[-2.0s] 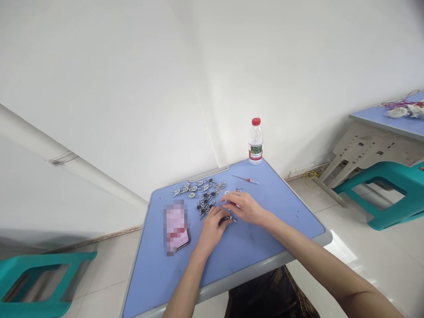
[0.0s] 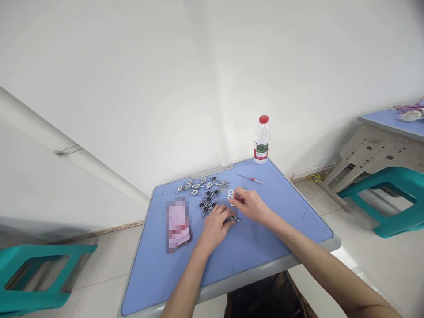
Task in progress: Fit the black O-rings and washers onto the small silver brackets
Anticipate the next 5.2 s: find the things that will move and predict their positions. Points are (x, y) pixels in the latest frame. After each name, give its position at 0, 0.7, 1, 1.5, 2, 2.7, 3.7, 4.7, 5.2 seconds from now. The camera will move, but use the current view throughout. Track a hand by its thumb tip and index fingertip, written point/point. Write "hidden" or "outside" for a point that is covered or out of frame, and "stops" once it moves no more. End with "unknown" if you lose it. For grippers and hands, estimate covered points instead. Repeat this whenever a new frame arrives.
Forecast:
right hand: (231, 200)/(237, 203) (230, 206)/(231, 209) (232, 208)/(231, 210) (229, 208)/(227, 212) (230, 206)/(220, 202) (235, 203)/(224, 199) (236, 206)/(227, 206) (235, 203)/(223, 197) (235, 203)/(223, 197)

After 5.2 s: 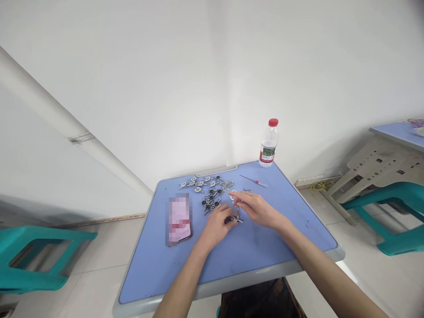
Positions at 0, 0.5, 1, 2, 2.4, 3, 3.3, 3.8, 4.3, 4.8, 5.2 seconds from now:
right hand: (238, 203)/(227, 196) (237, 201)/(230, 201) (235, 208)/(227, 206) (231, 207)/(226, 210) (233, 209)/(222, 200) (232, 206)/(229, 209) (239, 201)/(235, 199) (237, 206)/(233, 205) (236, 208)/(230, 207) (233, 205)/(233, 210) (237, 203)/(236, 206)

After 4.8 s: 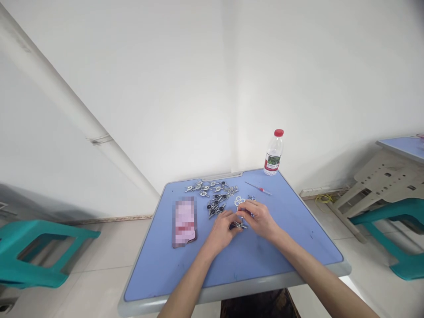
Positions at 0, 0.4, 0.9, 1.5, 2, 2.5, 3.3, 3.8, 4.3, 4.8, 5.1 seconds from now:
small silver bracket with black center: (238, 225) (238, 226) (202, 200) (203, 198) (207, 197) hidden hidden hidden hidden hidden hidden
small silver bracket with black center: hidden hidden hidden hidden (216, 212) (220, 211) (229, 231) (229, 234) (233, 230) stops
left hand: (240, 228)/(243, 226) (240, 230)/(242, 228) (206, 202)/(208, 199) (202, 203)/(205, 199) (200, 201)/(208, 194) (219, 215)/(223, 209) (223, 239)/(231, 224) (227, 239)/(237, 231) (236, 233)/(236, 228) (222, 209)/(226, 210) (228, 215)/(230, 219)
right hand: (239, 210)/(239, 215) (243, 208)/(242, 211) (253, 198)/(250, 201) (252, 199)/(249, 202) (254, 196)/(251, 199) (255, 196)/(252, 199) (257, 195)/(254, 198) (259, 193)/(256, 196) (263, 189)/(261, 194) (262, 199)/(259, 200) (259, 201)/(257, 203)

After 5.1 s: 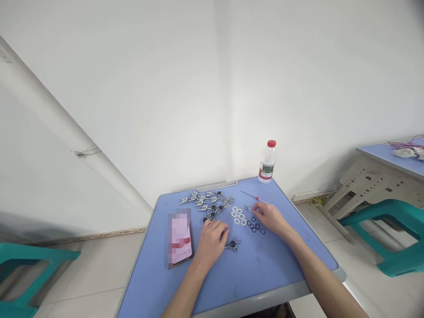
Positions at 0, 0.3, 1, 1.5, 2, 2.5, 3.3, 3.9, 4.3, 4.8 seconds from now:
small silver cover plate: hidden hidden (228, 200) (235, 212) (234, 245) (234, 242) stops
black O-ring: hidden hidden hidden hidden hidden hidden (253, 228) (248, 226) (245, 227) (238, 242)
left hand: (226, 228)/(229, 232) (228, 229)/(227, 237) (224, 224)/(222, 236) (224, 228)/(223, 237) (230, 250)/(235, 244) (232, 246)/(234, 243) (232, 246)/(234, 239) (231, 246)/(233, 240) (232, 245)/(234, 241) (233, 244)/(234, 244)
right hand: (256, 211)/(254, 214) (255, 212)/(253, 214) (234, 206)/(230, 203) (237, 213)/(238, 216) (241, 244)/(239, 248) (246, 224)/(245, 225) (261, 225)/(260, 226) (250, 227)/(248, 225) (248, 228)/(244, 232) (243, 242)/(242, 246)

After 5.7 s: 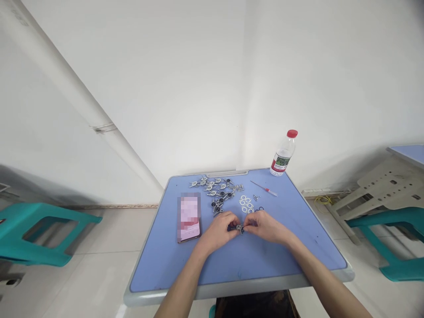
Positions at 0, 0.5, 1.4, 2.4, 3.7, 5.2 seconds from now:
left hand: (237, 231)/(240, 230) (237, 229)/(243, 229) (232, 227)/(240, 225) (237, 230)/(242, 230) (230, 218)/(234, 219) (240, 220)/(240, 226)
right hand: (247, 228)/(247, 233) (248, 232)/(248, 238) (245, 218)/(242, 223) (243, 237)/(245, 228) (254, 212)/(250, 210) (249, 221)/(247, 225)

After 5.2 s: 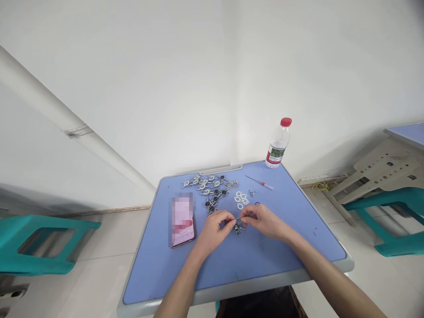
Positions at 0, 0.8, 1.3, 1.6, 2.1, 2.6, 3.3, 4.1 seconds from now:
small silver cover plate: (238, 220) (237, 227) (237, 226) (237, 226) (237, 226) (238, 229) stops
left hand: (234, 220)/(234, 226) (232, 224)/(237, 227) (231, 229)/(236, 225) (236, 231)/(237, 227) (236, 229)/(237, 229) (234, 230)/(237, 231) stops
right hand: (244, 219)/(243, 224) (246, 226)/(245, 231) (242, 223)/(241, 227) (246, 218)/(244, 221) (250, 227)/(247, 230) (250, 231)/(248, 235) stops

